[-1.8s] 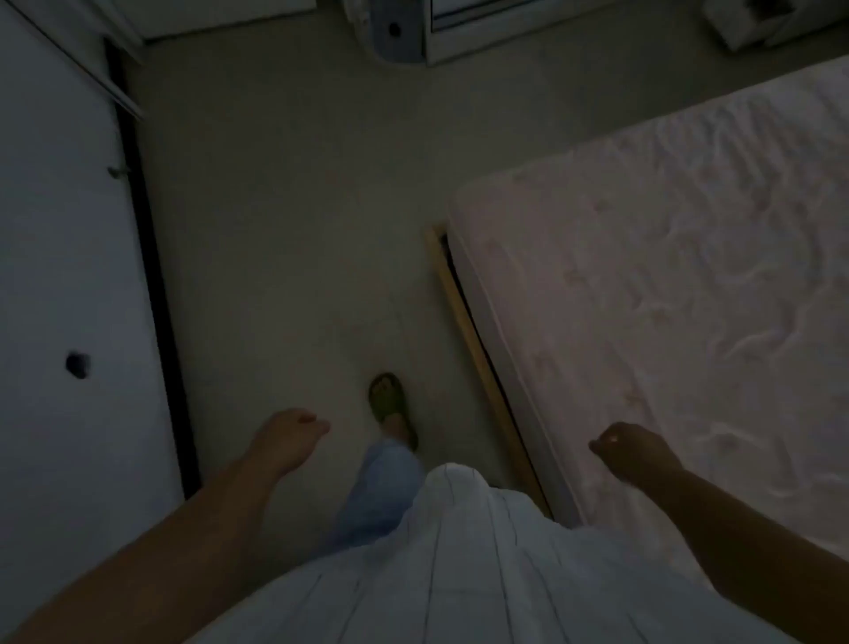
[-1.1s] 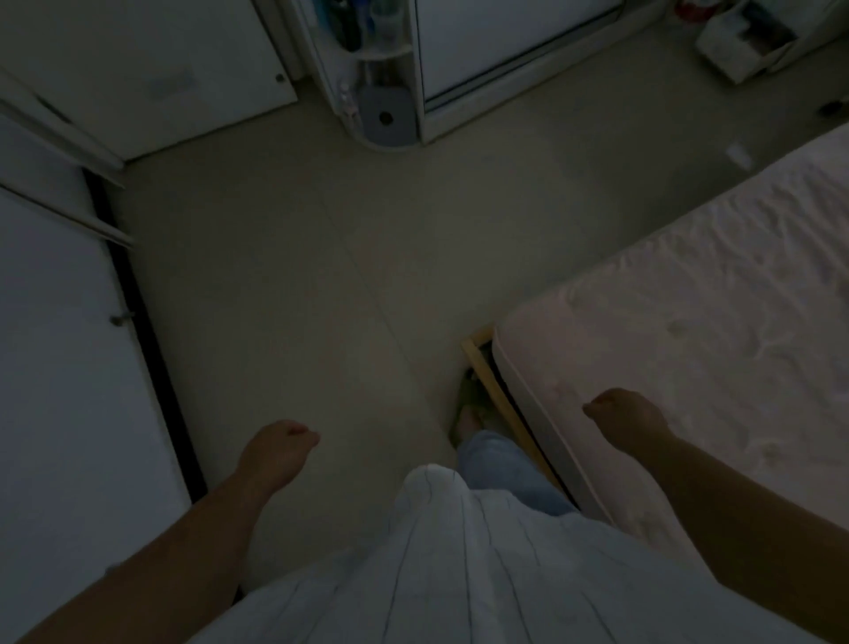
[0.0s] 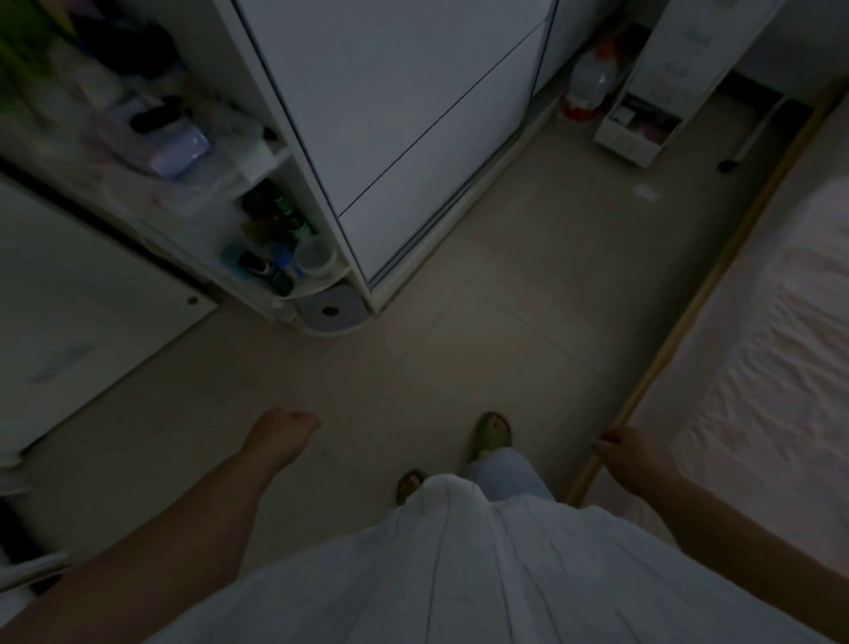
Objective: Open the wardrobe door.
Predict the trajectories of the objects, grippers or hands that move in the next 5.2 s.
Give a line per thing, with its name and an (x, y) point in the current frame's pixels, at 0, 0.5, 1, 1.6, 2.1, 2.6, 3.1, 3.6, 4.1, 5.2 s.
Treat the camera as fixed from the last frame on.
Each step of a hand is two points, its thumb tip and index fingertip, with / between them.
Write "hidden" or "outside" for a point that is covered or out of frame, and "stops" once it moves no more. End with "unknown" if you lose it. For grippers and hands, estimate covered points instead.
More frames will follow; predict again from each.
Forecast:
white sliding wardrobe door with black stripe: (398, 106) (398, 106) (398, 106) outside outside outside outside outside outside outside
left hand: (316, 417)/(313, 432) (368, 274)/(371, 281) (333, 25)/(308, 20) outside outside outside outside outside outside outside
right hand: (594, 440)/(599, 456) (613, 222)/(618, 231) outside outside outside outside outside outside outside outside

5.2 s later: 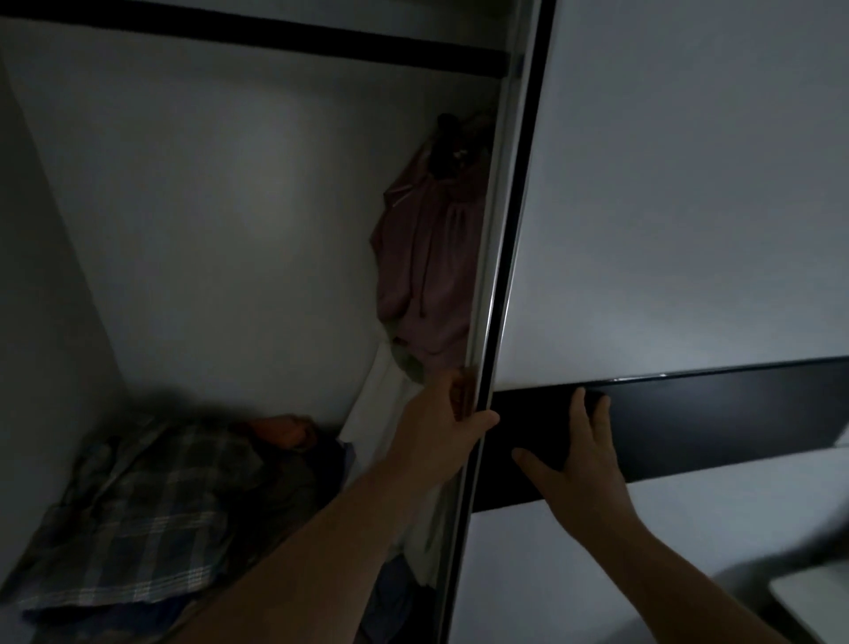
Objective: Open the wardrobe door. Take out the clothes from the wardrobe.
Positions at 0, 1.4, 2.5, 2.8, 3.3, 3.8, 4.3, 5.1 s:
white sliding wardrobe door with black stripe: (663, 319) (817, 322) (812, 317) (751, 312) stops
bunch of clothes on hangers with pink shorts: (424, 312) (424, 312) (424, 312) (424, 312) (464, 275) (487, 255) (494, 241) (484, 218)
left hand: (496, 407)/(475, 377) (633, 391)/(603, 368) (645, 393)/(619, 374) (533, 314)/(526, 327) (462, 140)/(473, 158) (499, 122)/(502, 126) (502, 109)/(520, 113) (484, 77)/(495, 75)
right hand: (511, 447)/(581, 381) (596, 434)/(661, 380) (621, 425)/(669, 378) (604, 369)/(622, 331) (510, 152)/(547, 135) (500, 141)/(528, 152) (479, 161)/(507, 155) (470, 130)/(489, 126)

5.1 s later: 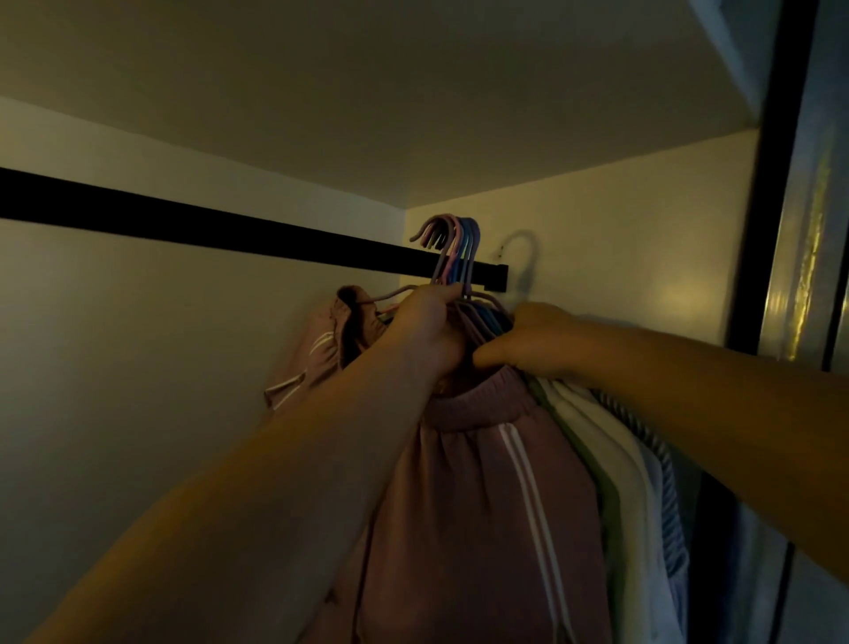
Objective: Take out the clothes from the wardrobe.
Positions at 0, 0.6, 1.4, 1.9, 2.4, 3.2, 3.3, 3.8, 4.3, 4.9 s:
bunch of clothes on hangers with pink shorts: (491, 478) outside hidden hidden hidden hidden hidden hidden hidden hidden
left hand: (464, 291)/(483, 293) (497, 300)/(515, 298) unknown
right hand: (465, 361)/(486, 355) (531, 453)/(544, 389) unknown

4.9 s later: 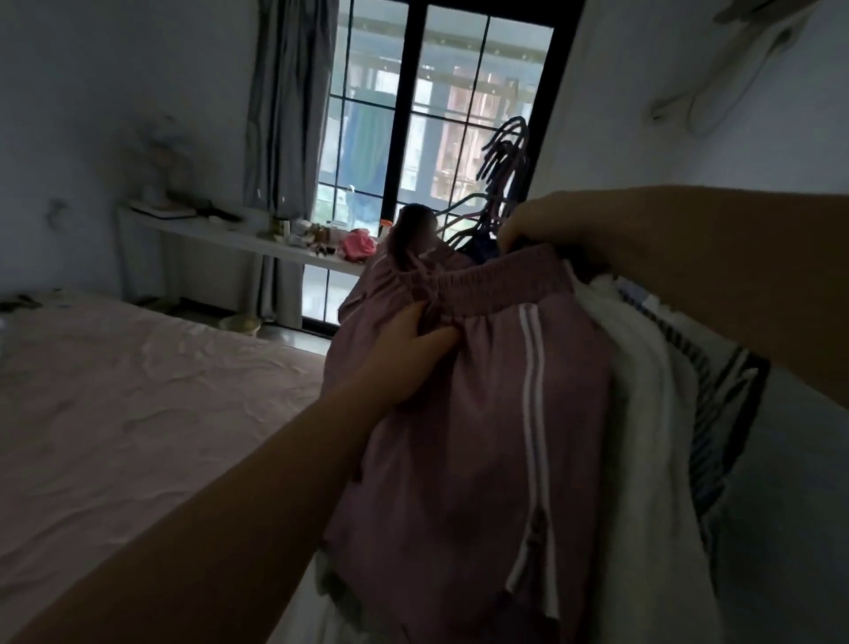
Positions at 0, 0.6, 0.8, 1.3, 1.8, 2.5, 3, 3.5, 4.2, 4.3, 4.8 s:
bunch of clothes on hangers with pink shorts: (524, 438) (460, 357) (434, 338) (372, 264) (305, 315) (256, 279) (161, 176) (169, 276) (296, 393) (298, 403) (285, 440)
navy coat on blue hanger: hidden (621, 362) (561, 327) (429, 290) (375, 296) (334, 268) (189, 206) (176, 277) (307, 350) (307, 358) (287, 401)
left hand: (454, 330)/(452, 304) (577, 250)/(532, 245) (516, 249)/(500, 235) (390, 219)/(377, 203) (341, 248)/(327, 233) (264, 209)/(258, 190) outside (52, 93)/(46, 80) (256, 314)/(260, 312) (260, 323)/(262, 320) (287, 386)/(267, 382)
right hand: (513, 261)/(520, 263) (475, 198)/(477, 195) (462, 181)/(467, 181) (381, 183)/(379, 195) (374, 250)/(375, 242) (327, 202)/(321, 192) (233, 49)/(231, 28) (223, 163)/(231, 159) (311, 323)/(315, 317) (312, 332)/(315, 327) (314, 364)/(316, 364)

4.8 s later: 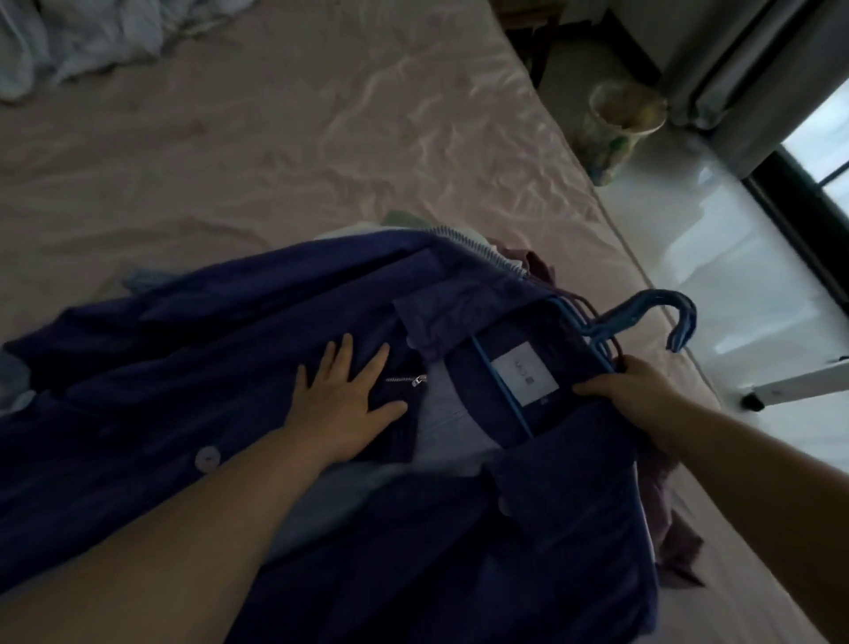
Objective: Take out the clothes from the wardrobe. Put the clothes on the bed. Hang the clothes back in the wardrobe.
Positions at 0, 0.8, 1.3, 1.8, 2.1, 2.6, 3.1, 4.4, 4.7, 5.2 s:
bunch of clothes on hangers with pink shorts: (438, 412) (411, 440) (411, 440) (411, 440) (411, 440) (411, 440) (411, 440) hidden hidden hidden
navy coat on blue hanger: (371, 438) (323, 476) (246, 528) (194, 561) outside hidden hidden hidden hidden hidden
left hand: (406, 400)/(386, 338) (371, 458)/(349, 402) (308, 605)/(276, 525) (263, 640)/(265, 616) unknown
right hand: (564, 387)/(586, 374) (611, 483)/(615, 463) (583, 524)/(601, 521) (513, 528)/(517, 540) unknown

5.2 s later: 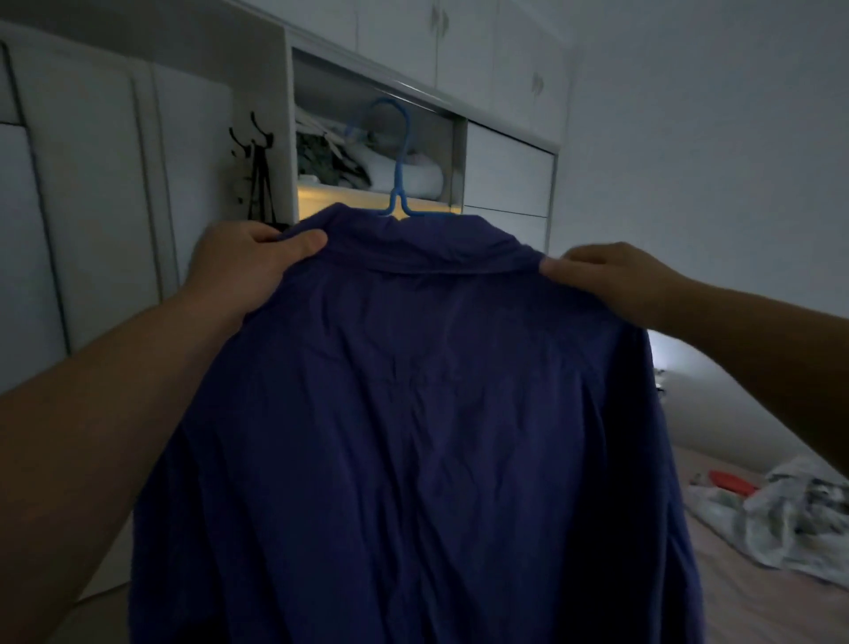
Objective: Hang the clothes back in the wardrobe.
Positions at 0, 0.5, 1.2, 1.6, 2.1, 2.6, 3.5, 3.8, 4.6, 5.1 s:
navy coat on blue hanger: (418, 432) (353, 391) (303, 340) (219, 332) (243, 331) (370, 311) (428, 301) (422, 296) (409, 277) (404, 272)
left hand: (329, 226)/(307, 236) (285, 248)/(263, 270) (232, 255)/(219, 266) (163, 244)/(153, 254) (238, 256)/(230, 261) (322, 266)/(320, 271) (404, 265)/(406, 269) (401, 264)/(402, 267) (376, 249)/(374, 251) (374, 248)/(373, 250)
right hand: (535, 260)/(540, 290) (434, 272)/(436, 287) (338, 242)/(349, 249) (263, 246)/(275, 254) (301, 278)/(310, 288) (402, 258)/(409, 267) (447, 267)/(455, 275) (437, 267)/(454, 279) (424, 248)/(426, 255) (417, 245)/(420, 251)

